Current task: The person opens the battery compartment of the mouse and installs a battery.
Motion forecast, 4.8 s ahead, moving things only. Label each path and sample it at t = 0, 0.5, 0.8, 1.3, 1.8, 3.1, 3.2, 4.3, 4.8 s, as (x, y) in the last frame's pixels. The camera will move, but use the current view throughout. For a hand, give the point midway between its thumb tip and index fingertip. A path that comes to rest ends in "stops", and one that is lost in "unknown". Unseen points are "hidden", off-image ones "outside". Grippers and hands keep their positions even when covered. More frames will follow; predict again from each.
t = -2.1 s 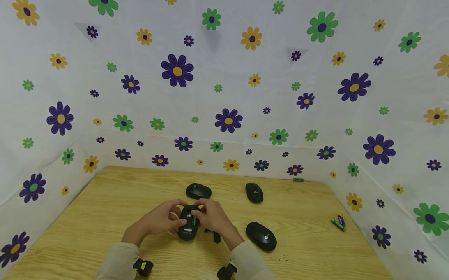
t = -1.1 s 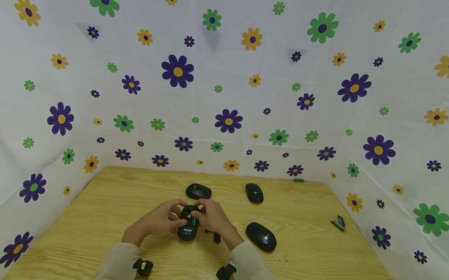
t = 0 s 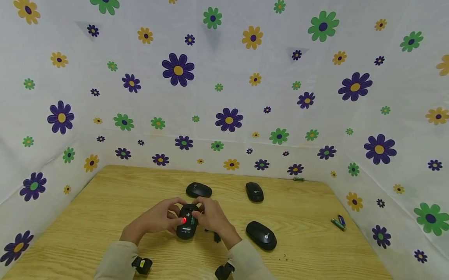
black wireless mouse with red sensor light: (187, 222) (186, 222) (186, 221) (186, 226) (186, 229) stops
right hand: (194, 207) (193, 207) (192, 209) (193, 213) (192, 215) (193, 217) (193, 217) (198, 213) (203, 204)

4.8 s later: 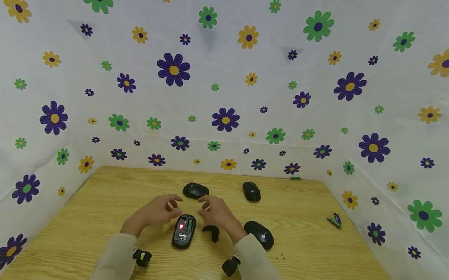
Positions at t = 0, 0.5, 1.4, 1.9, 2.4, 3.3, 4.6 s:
black wireless mouse: (196, 191) (196, 191) (196, 191) (195, 194) (196, 195) (199, 186) (206, 184)
left hand: (186, 205) (188, 187) (192, 185) (191, 186) (194, 187) (199, 177) (202, 174)
right hand: (200, 204) (206, 193) (203, 189) (202, 191) (203, 191) (205, 184) (208, 184)

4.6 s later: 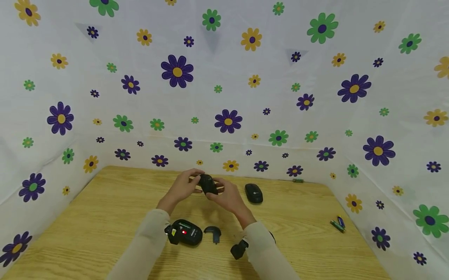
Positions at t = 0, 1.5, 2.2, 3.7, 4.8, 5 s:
black wireless mouse: (208, 185) (207, 188) (207, 192) (205, 195) stops
left hand: (205, 175) (208, 176) (207, 181) (206, 185) stops

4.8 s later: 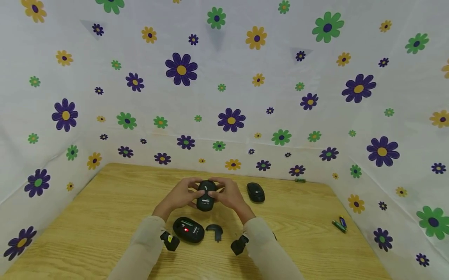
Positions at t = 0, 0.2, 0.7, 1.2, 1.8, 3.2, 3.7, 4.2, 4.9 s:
black curved battery cover: (208, 184) (209, 184) (210, 184) (209, 185) (210, 181) (217, 181) (220, 189) (222, 195) (222, 195)
right hand: (210, 185) (211, 185) (211, 185) (210, 185) (212, 180) (220, 178) (222, 187) (224, 192) (224, 192)

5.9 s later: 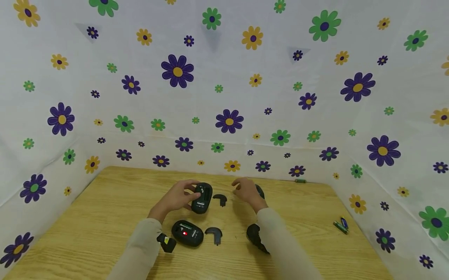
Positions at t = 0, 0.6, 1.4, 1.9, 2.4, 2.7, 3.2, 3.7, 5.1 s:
green AA battery: (300, 181) (300, 181) (298, 181) (296, 181) (299, 186) (299, 190) (295, 185) (284, 183) (251, 188)
right hand: (234, 187) (275, 180) (291, 179) (295, 181) (298, 188) (297, 189) (293, 185) (284, 180) (256, 184)

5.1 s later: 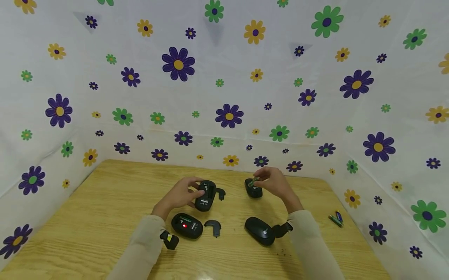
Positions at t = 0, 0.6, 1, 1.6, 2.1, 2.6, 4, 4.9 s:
green AA battery: (253, 182) (220, 232) (220, 232) (215, 238) (222, 238) (232, 231) (218, 195) (214, 192)
right hand: (255, 179) (243, 188) (224, 216) (214, 227) (219, 229) (224, 222) (220, 187) (216, 184)

